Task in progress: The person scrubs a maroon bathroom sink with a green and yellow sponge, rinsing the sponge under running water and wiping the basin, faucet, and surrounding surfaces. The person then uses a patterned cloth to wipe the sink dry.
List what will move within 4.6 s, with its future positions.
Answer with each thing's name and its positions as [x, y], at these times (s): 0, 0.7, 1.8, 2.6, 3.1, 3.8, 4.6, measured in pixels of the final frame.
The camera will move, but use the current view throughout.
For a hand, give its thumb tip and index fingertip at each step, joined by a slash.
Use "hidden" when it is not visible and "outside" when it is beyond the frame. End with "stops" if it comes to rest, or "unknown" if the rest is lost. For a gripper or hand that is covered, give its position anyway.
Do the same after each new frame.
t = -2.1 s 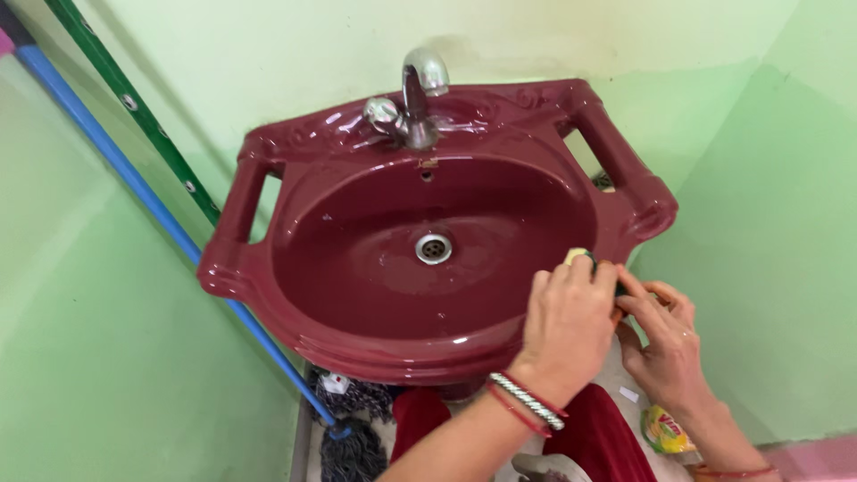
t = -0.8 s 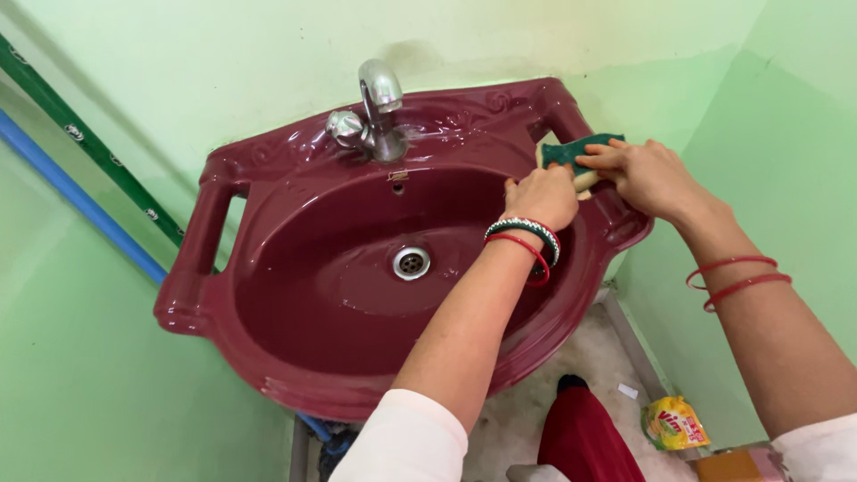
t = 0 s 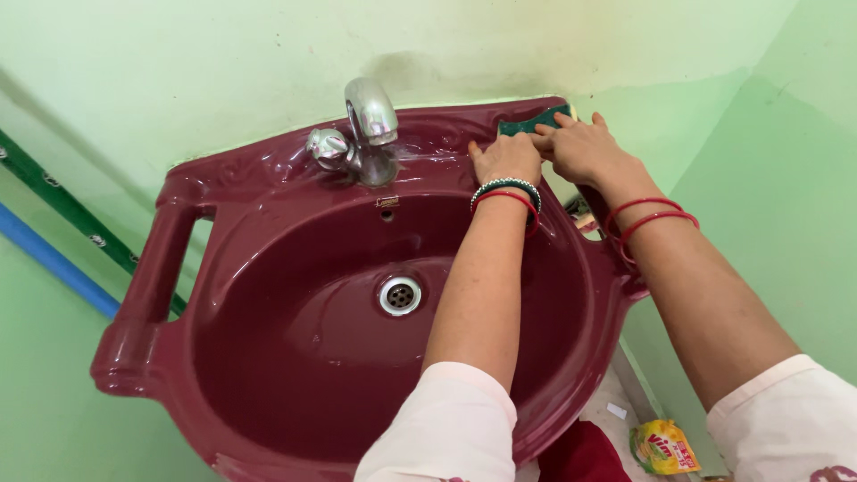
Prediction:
green and yellow sponge: [534, 127] [490, 145] [351, 195] [302, 187] [273, 216] [193, 294] [138, 377]
left hand: [530, 160]/[527, 161] [468, 155]/[466, 160] [327, 210]/[330, 219] [280, 194]/[283, 202] [249, 231]/[246, 235] [182, 333]/[189, 326] [171, 470]/[139, 414]
right hand: [558, 155]/[535, 150] [510, 167]/[483, 146] [382, 230]/[340, 195] [341, 223]/[296, 190] [313, 257]/[264, 223] [250, 297]/[195, 309] [220, 359]/[142, 393]

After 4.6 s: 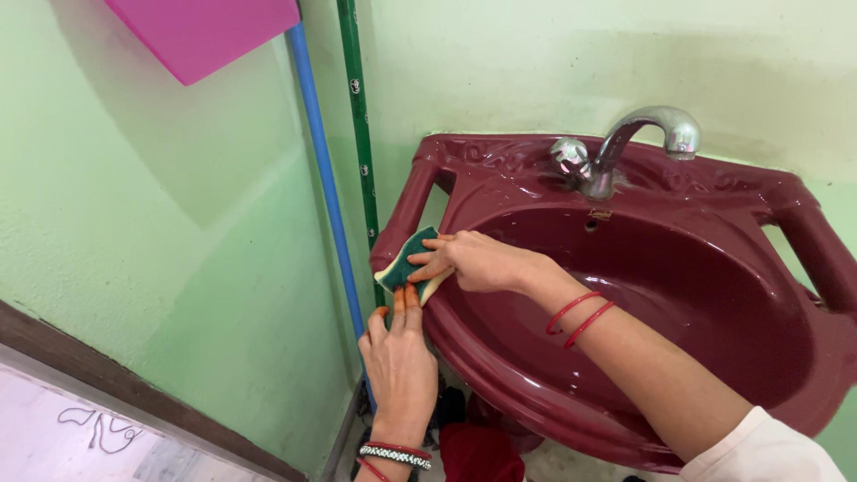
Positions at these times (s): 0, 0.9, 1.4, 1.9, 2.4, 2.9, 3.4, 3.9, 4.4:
green and yellow sponge: [414, 265] [440, 320] [525, 383] [637, 417] [783, 405] [841, 355] outside [803, 328] [712, 379]
left hand: [412, 340]/[407, 291] [444, 405]/[439, 350] [550, 481]/[537, 429] outside/[654, 473] outside/[761, 458] [814, 481]/[833, 399] outside/[847, 340] [837, 432]/[797, 357] [737, 416]/[703, 396]
right hand: [468, 275]/[410, 277] [503, 340]/[445, 343] [595, 435]/[541, 418] [713, 477]/[664, 455] outside/[797, 439] outside/[837, 382] outside/[851, 339] [848, 359]/[803, 324] [757, 392]/[705, 373]

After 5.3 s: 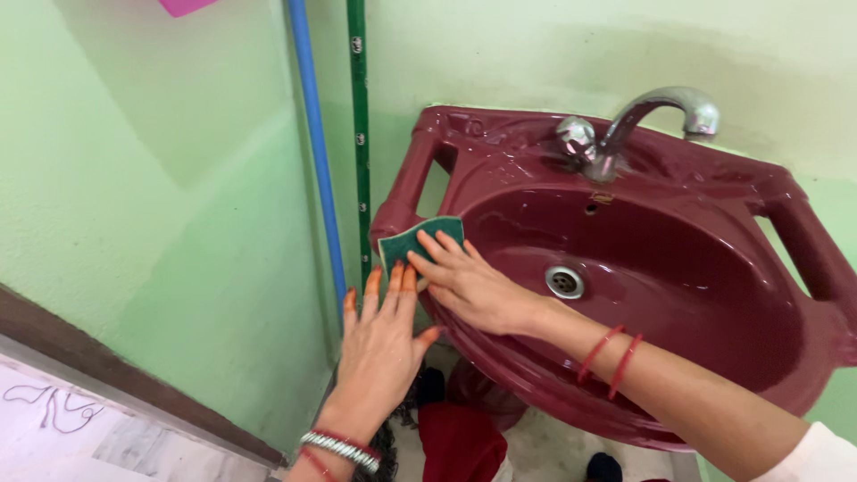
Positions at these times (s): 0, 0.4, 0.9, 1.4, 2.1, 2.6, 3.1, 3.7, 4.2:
green and yellow sponge: [420, 248] [420, 214] [438, 166] [456, 135] [474, 146] [532, 164] [591, 184] [665, 191] [684, 199]
left hand: [434, 331]/[411, 267] [461, 272]/[408, 212] [453, 219]/[423, 166] [438, 150]/[440, 140] [452, 165]/[455, 168] [512, 180]/[511, 182] [578, 205]/[573, 207] [656, 206]/[650, 209] [679, 217]/[670, 220]
right hand: [434, 289]/[412, 252] [439, 245]/[414, 209] [452, 192]/[433, 161] [458, 161]/[449, 133] [473, 166]/[468, 145] [530, 185]/[520, 164] [593, 206]/[586, 193] [670, 204]/[657, 193] [688, 216]/[680, 203]

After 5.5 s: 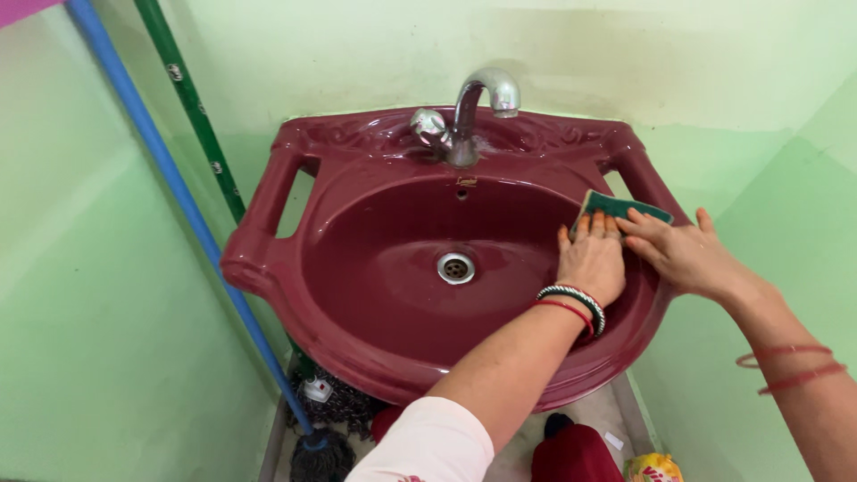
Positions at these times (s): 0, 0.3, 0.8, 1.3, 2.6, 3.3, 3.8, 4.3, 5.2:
green and yellow sponge: [623, 216] [600, 183] [573, 148] [573, 151] [439, 175] [438, 194] [440, 226] [445, 220] [432, 162]
left hand: [613, 250]/[606, 213] [587, 200]/[583, 195] [567, 160]/[566, 151] [557, 164]/[560, 169] [412, 192]/[418, 191] [430, 204]/[427, 193] [430, 237]/[427, 234] [433, 237]/[433, 234] [423, 212]/[425, 159]
right hand: [634, 244]/[621, 222] [604, 205]/[591, 189] [570, 158]/[569, 148] [570, 168]/[565, 155] [462, 192]/[435, 176] [465, 222]/[446, 204] [456, 266]/[434, 235] [448, 263]/[438, 243] [462, 218]/[441, 165]

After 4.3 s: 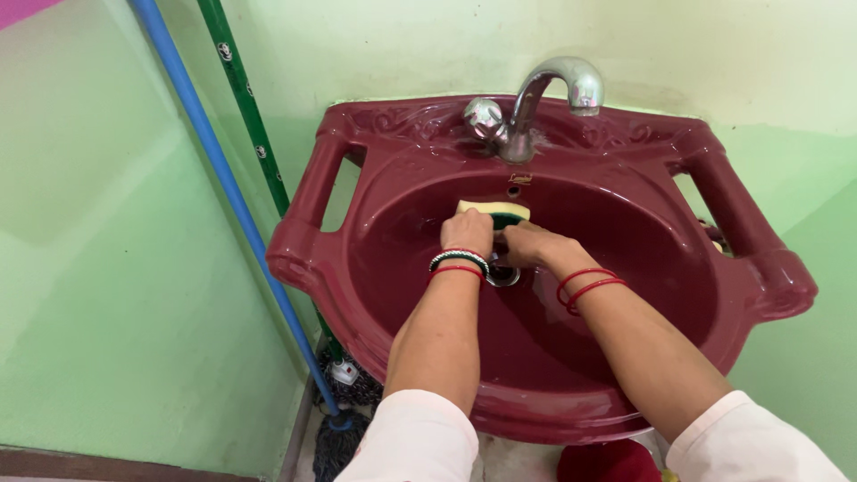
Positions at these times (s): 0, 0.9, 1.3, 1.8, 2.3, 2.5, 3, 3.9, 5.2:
green and yellow sponge: [494, 218] [487, 158] [523, 175] [565, 148] [564, 148] [583, 159] [642, 194] [722, 287] [696, 349]
left hand: [481, 234]/[480, 232] [475, 209]/[481, 154] [507, 238]/[519, 177] [559, 164]/[557, 157] [554, 170]/[557, 160] [570, 200]/[576, 173] [641, 249]/[634, 202] [680, 306]/[699, 281] [703, 387]/[677, 351]
right hand: [497, 263]/[485, 241] [515, 217]/[497, 161] [539, 206]/[535, 179] [603, 184]/[563, 147] [593, 168]/[565, 153] [602, 184]/[590, 167] [663, 219]/[650, 209] [766, 339]/[728, 299] [715, 389]/[689, 323]

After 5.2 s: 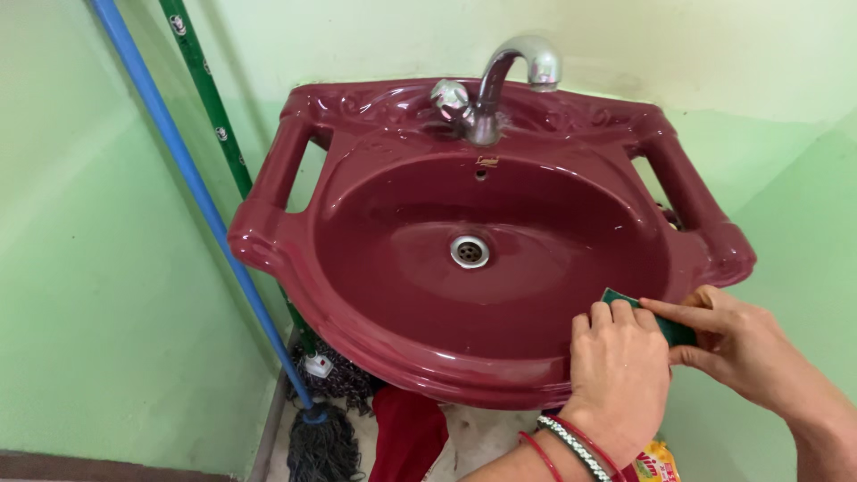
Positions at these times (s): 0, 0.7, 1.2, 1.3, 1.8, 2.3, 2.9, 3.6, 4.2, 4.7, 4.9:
green and yellow sponge: [648, 323] [526, 376] [375, 349] [355, 339] [307, 276] [291, 247] [305, 182] [345, 118] [351, 122] [425, 131] [443, 139]
left hand: [653, 357]/[630, 324] [510, 404]/[506, 368] [349, 358]/[377, 323] [329, 354]/[360, 312] [293, 347]/[264, 310] [293, 288]/[264, 249] [325, 221]/[296, 191] [321, 133]/[322, 128] [331, 149]/[336, 145] [409, 161]/[413, 156] [438, 163]/[437, 160]
right hand: [665, 360]/[643, 298] [521, 419]/[524, 360] [368, 379]/[393, 327] [348, 369]/[376, 319] [283, 281]/[330, 259] [343, 270]/[314, 245] [368, 226]/[309, 186] [370, 150]/[335, 120] [381, 155]/[347, 122] [459, 170]/[418, 135] [482, 181]/[442, 145]

